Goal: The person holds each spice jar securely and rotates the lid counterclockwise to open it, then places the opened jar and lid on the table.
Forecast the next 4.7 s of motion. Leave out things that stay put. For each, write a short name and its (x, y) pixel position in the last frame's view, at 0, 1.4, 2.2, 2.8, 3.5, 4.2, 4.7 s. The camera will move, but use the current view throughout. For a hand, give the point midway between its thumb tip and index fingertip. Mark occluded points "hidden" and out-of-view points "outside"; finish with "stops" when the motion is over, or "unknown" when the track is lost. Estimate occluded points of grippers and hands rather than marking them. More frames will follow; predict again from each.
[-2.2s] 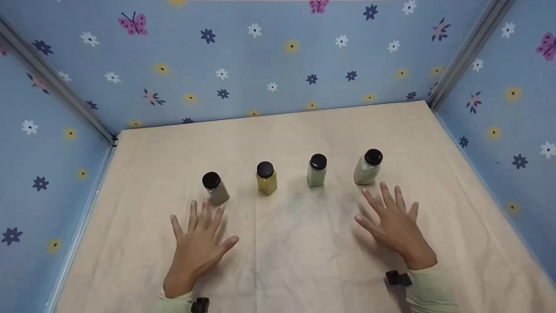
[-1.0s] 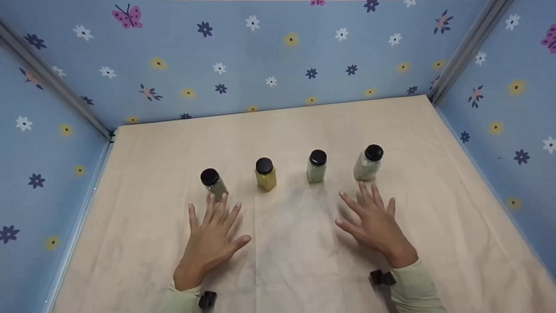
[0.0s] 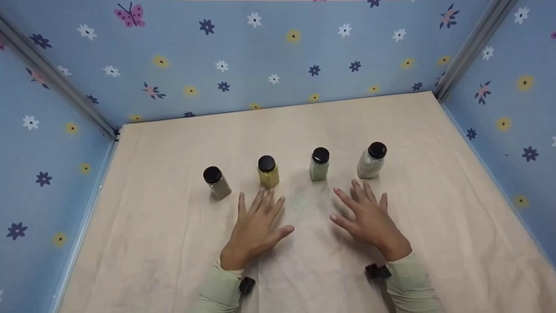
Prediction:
left hand: (282, 208) (292, 207) (301, 204) (304, 204) (321, 199) (339, 185) (347, 180)
right hand: (327, 199) (350, 178) (368, 174) (368, 165) stops

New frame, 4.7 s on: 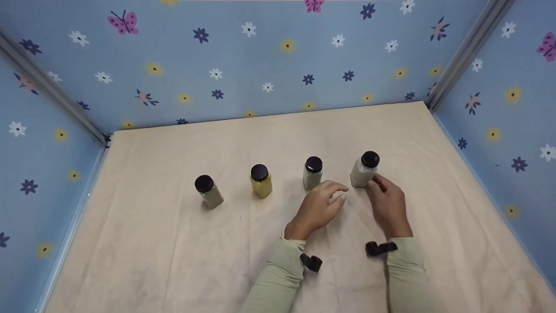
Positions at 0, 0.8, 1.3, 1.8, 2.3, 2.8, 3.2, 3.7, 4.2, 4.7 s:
left hand: (341, 190) (346, 163) (355, 163) (358, 155) (357, 155) (356, 156) (360, 155) stops

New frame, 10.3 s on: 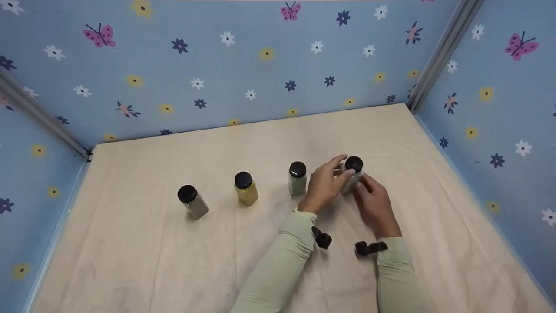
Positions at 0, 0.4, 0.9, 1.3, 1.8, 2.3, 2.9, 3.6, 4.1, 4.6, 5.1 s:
black jar lid: (354, 163) (354, 163) (354, 163) (354, 163) (354, 163) (354, 163) (354, 162) (350, 161) (345, 162) (338, 168) (337, 178)
left hand: (344, 158) (346, 159) (348, 159) (346, 160) (343, 161) (347, 159) (347, 158) (344, 156) (339, 157) (332, 164) (332, 174)

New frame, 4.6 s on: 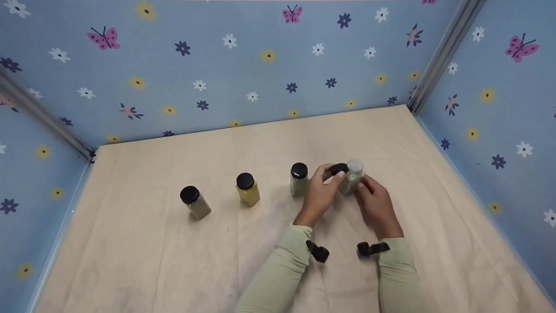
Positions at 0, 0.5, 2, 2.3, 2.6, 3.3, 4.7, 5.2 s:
black jar lid: (340, 169) (338, 179) (344, 202) (346, 202) (348, 203) (351, 207) (357, 212) (356, 213)
left hand: (334, 165) (333, 175) (347, 198) (347, 200) (349, 199) (348, 201) (352, 208) (350, 210)

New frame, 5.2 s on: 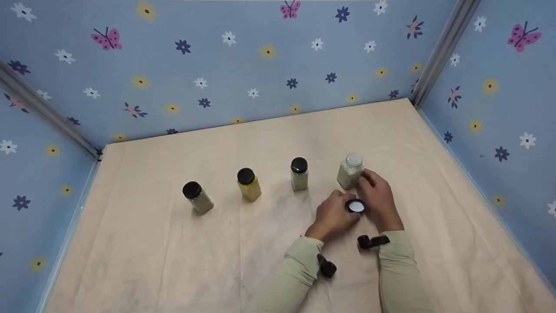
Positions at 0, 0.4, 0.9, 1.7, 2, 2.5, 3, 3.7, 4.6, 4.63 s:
left hand: (351, 204) (351, 206) (354, 208) (337, 194) (329, 192) (317, 189) (301, 184) (283, 176) (278, 163) (279, 163)
right hand: (354, 168) (356, 169) (362, 171) (350, 174) (343, 176) (321, 179) (310, 176) (305, 175) (300, 174) (300, 174)

